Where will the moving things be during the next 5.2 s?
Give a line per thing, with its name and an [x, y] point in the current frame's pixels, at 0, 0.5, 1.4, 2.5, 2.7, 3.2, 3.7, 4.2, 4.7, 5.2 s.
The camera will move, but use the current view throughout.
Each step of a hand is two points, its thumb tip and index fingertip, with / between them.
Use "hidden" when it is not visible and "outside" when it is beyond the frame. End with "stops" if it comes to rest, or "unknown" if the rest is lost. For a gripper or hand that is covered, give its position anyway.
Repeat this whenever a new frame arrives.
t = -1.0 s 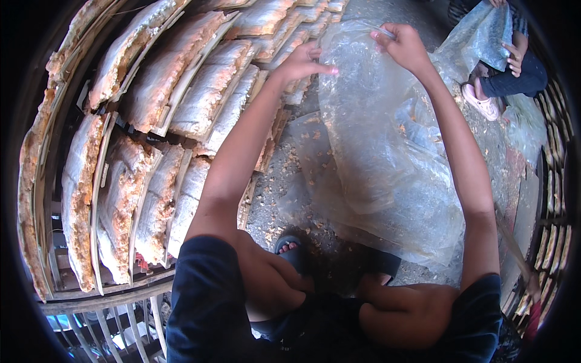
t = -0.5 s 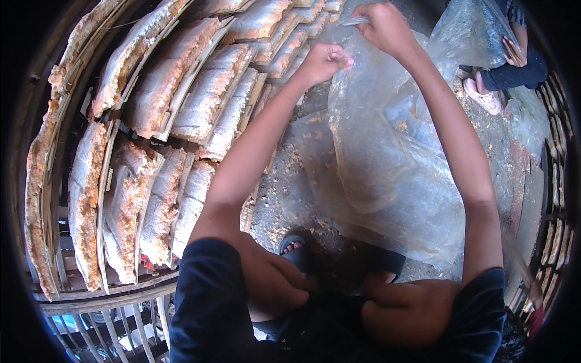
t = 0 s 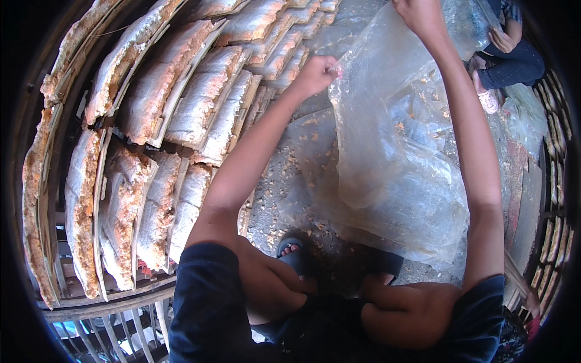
translucent plastic sheet: [381, 104] [363, 130] [364, 120] [375, 116] [378, 113] [381, 108] [384, 103] [414, 103] [433, 93] [410, 113]
left hand: [344, 74]/[342, 73] [343, 75]/[345, 72] [346, 66]/[336, 66] [349, 77]/[343, 77] [339, 75]/[334, 75] [311, 85]/[318, 82] [341, 88]/[338, 77] [325, 105]/[325, 99] [312, 54]/[303, 53] [327, 70]/[324, 46]
right hand: outside [369, 65]/[364, 59] [369, 49]/[366, 46] [381, 44]/[380, 39] [388, 40]/[386, 35] [402, 37]/[400, 33] [385, 38]/[392, 42] [461, 36]/[469, 48] [501, 60]/[503, 73] [469, 96]/[482, 89]

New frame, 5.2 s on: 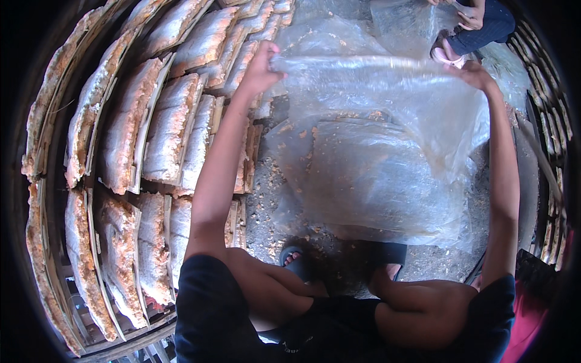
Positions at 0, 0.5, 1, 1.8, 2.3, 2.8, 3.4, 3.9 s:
translucent plastic sheet: [381, 100] [341, 128] [336, 117] [279, 98] [284, 65] [283, 64] [289, 65] [309, 102]
left hand: [287, 75]/[279, 52] [277, 61]/[280, 38] [271, 50]/[268, 41] outside outside [225, 8]/outside [214, 16]/[214, 12] [208, 23]/[213, 15]
right hand: [440, 68]/[454, 57] [305, 67]/[305, 67] [321, 54]/[317, 49] [310, 36]/[305, 31] [322, 45]/[331, 39] [356, 28]/[353, 26] [369, 93]/[365, 75] [381, 141]/[387, 117]

